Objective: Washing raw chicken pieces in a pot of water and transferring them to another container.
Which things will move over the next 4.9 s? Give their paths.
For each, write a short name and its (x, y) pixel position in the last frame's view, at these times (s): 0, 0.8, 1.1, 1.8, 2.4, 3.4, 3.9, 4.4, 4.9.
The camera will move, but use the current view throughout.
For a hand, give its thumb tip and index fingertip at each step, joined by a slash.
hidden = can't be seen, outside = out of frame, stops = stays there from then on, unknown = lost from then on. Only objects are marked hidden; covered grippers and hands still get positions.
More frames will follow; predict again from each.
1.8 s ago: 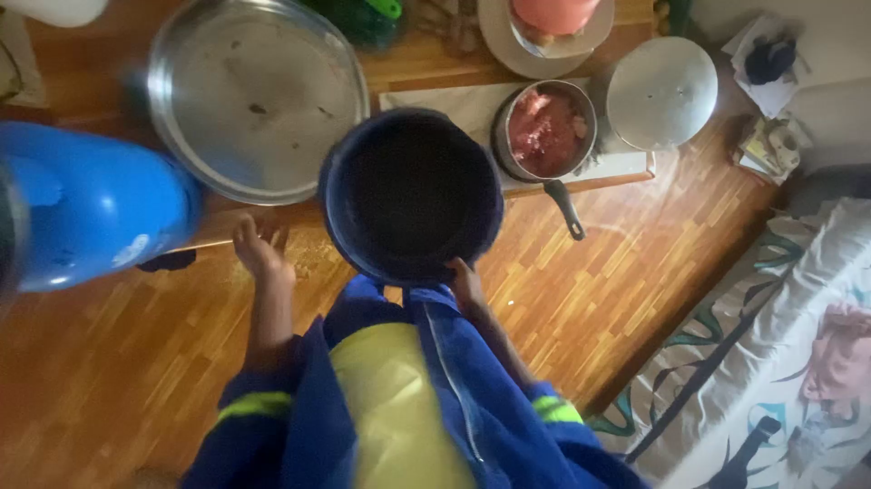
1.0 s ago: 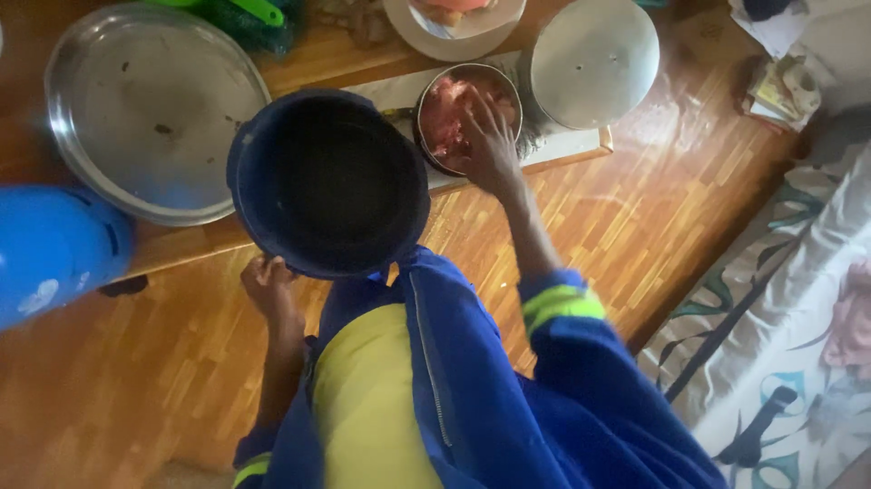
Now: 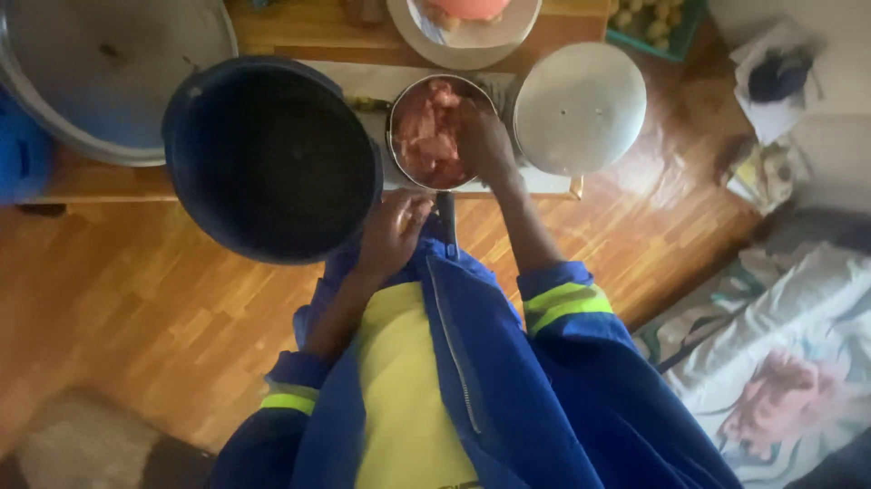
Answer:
raw chicken piece with fat: (438, 136) (421, 138) (417, 138) (416, 134) (413, 132) (419, 132) (427, 143) (431, 137) (420, 132)
left hand: (425, 203)/(427, 194) (383, 210)/(386, 200) (381, 203)/(384, 192) (385, 208)/(391, 196) (387, 202)/(390, 193) (415, 152)/(387, 115) (418, 135)/(409, 121) (421, 147)/(409, 132) (417, 149)/(418, 122)
right hand: (455, 126)/(449, 114) (426, 142)/(429, 85) (437, 155)/(420, 136) (419, 139)/(423, 89) (434, 139)/(417, 98) (434, 132)/(421, 113) (447, 115)/(435, 114) (450, 136)/(445, 107) (421, 155)/(423, 118)

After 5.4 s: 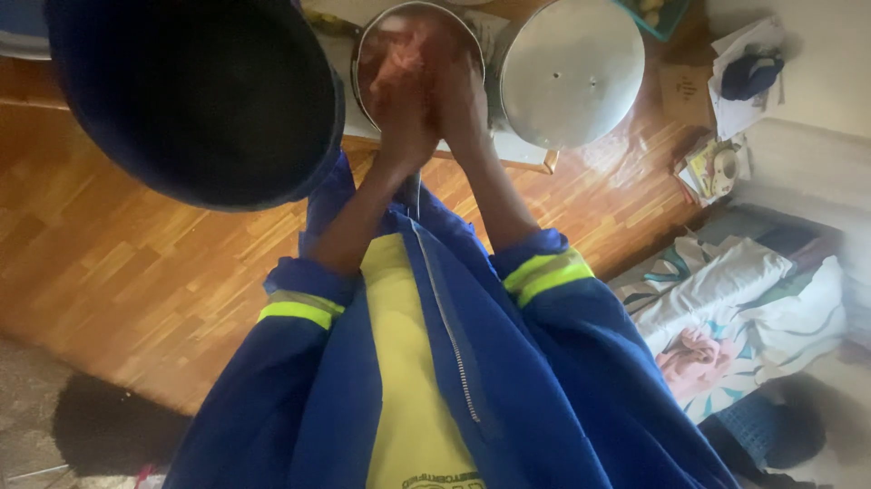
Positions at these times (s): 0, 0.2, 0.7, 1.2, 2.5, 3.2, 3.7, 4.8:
raw chicken piece with fat: (412, 71) (413, 64) (418, 70) (426, 83) (424, 75) (407, 67) (418, 69) (437, 63)
left hand: (438, 108)/(437, 77) (433, 97)/(434, 60) (428, 69)/(432, 50) (422, 69)/(433, 63) (415, 108)/(423, 63) (416, 105)/(411, 71) (415, 94)/(404, 59) (437, 85)/(424, 54)
right hand: (437, 88)/(431, 61) (429, 72)/(432, 37) (440, 85)/(442, 62) (436, 101)/(438, 73) (450, 97)/(444, 71) (417, 47)/(431, 50) (422, 71)/(440, 53) (453, 77)/(462, 47)

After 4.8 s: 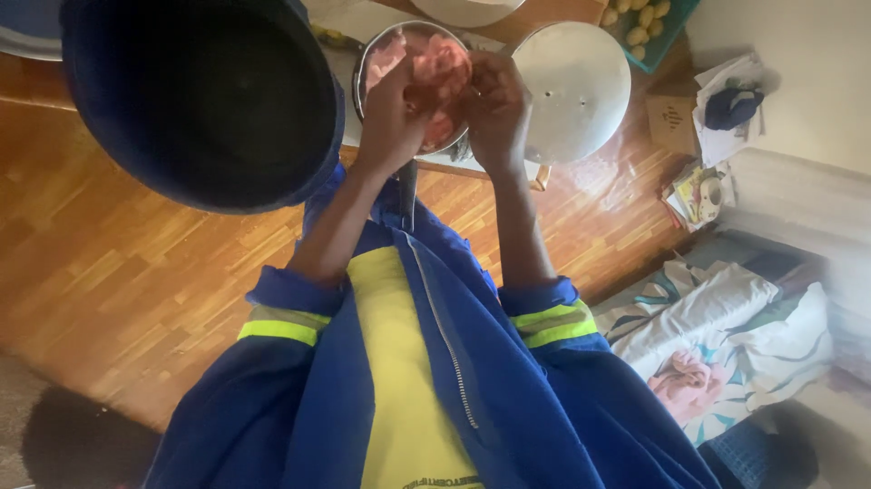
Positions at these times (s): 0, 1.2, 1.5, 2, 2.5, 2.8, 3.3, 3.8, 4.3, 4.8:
raw chicken piece with fat: (440, 73) (439, 92) (453, 90) (444, 92) (361, 69) (207, 103) (205, 110) stops
pink raw chicken piece: hidden hidden hidden (425, 134) (425, 134) (425, 134) (425, 134) (440, 109) (432, 112) (434, 100)
left hand: (438, 94)/(427, 65) (435, 94)/(449, 66) (434, 96)/(436, 83) (405, 71)/(420, 87) (338, 66)/(326, 51) (205, 113)/(193, 102) (384, 107)/(394, 86) (432, 105)/(431, 105) (424, 90)/(426, 90) (417, 110)/(421, 78)
right hand: (454, 87)/(464, 59) (449, 101)/(440, 83) (473, 94)/(472, 79) (482, 91)/(482, 82) (483, 89)/(465, 77) (462, 107)/(458, 98) (473, 113)/(475, 95) (474, 117)/(479, 98) (484, 110)/(488, 87) (443, 109)/(437, 81)

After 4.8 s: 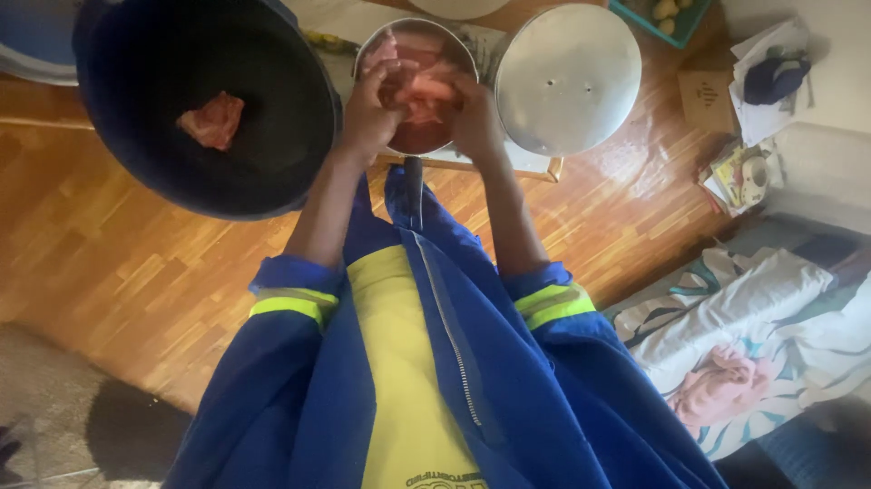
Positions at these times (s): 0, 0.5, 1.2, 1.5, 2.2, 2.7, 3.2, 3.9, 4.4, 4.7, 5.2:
pink raw chicken piece: (426, 95) (415, 104) (414, 83) (411, 79) (419, 89) (410, 95) (408, 99) (412, 95) (422, 95) (423, 89) (422, 82)
left hand: (412, 106)/(414, 73) (407, 107)/(409, 74) (403, 84)/(415, 84) (396, 81)/(411, 80) (405, 84)/(411, 98) (399, 111)/(400, 83) (389, 95)/(402, 78) (398, 106)/(398, 78) (413, 102)/(411, 69) (410, 86)/(407, 59) (414, 110)/(414, 53)
right hand: (438, 104)/(431, 76) (448, 79)/(439, 84) (427, 108)/(433, 87) (435, 92)/(432, 84) (425, 92)/(435, 79) (415, 95)/(431, 78) (422, 80)/(426, 80) (405, 133)/(424, 92) (444, 108)/(443, 78) (445, 104)/(449, 74) (446, 92)/(454, 57)

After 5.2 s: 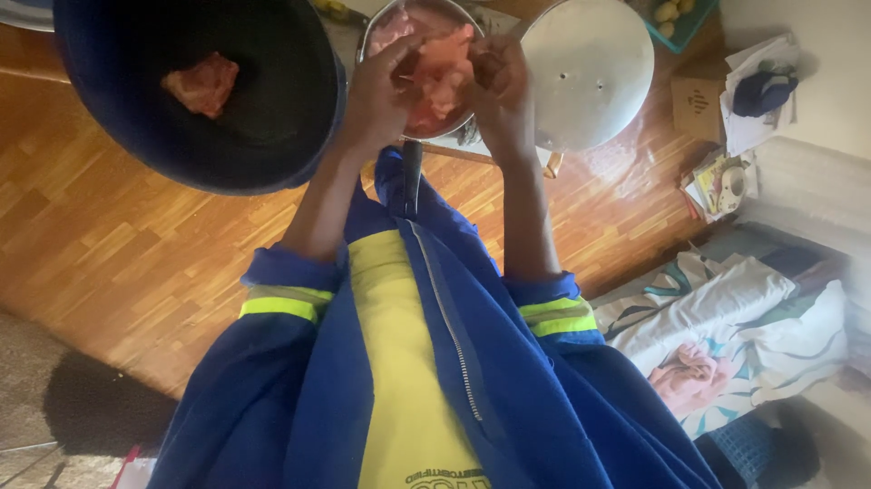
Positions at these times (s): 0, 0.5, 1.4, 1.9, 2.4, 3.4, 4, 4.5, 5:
pink raw chicken piece: (442, 69) (452, 57) (446, 41) (438, 47) (441, 45) (486, 67) (495, 49) (494, 57) (463, 76)
left hand: (428, 98)/(433, 36) (424, 68)/(414, 10) (425, 75)/(426, 15) (414, 75)/(424, 14) (428, 63)/(428, 13) (471, 79)/(472, 31) (487, 65)/(481, 38) (486, 80)/(487, 52) (459, 61)/(452, 32)
right hand: (463, 82)/(476, 45) (473, 68)/(486, 39) (459, 73)/(469, 29) (469, 81)/(466, 47) (486, 67)/(476, 41) (713, 85)/(703, 84) (497, 81)/(512, 55) (512, 67)/(517, 55) (496, 85)/(493, 50)

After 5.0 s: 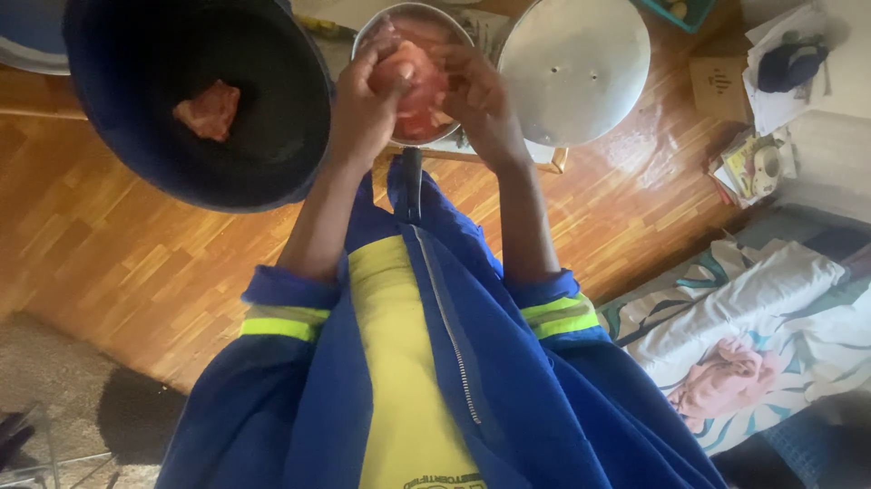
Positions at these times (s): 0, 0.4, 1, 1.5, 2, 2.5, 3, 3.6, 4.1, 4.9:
pink raw chicken piece: (412, 82) (418, 80) (418, 75) (422, 65) (436, 81) (428, 87) (411, 73) (411, 70) (416, 75) (433, 88)
left hand: (407, 67)/(398, 40) (398, 74)/(403, 47) (417, 78)/(407, 61) (423, 87)/(392, 34) (405, 62)/(398, 30) (421, 98)/(425, 49) (397, 101)/(398, 73) (397, 87)/(377, 54) (411, 86)/(420, 92) (437, 109)/(425, 66)
right hand: (445, 88)/(437, 54) (451, 78)/(450, 61) (433, 95)/(430, 61) (449, 96)/(443, 94) (450, 85)/(448, 71) (434, 104)/(430, 66) (418, 101)/(418, 71) (403, 107)/(421, 78) (434, 114)/(429, 98) (442, 112)/(452, 83)

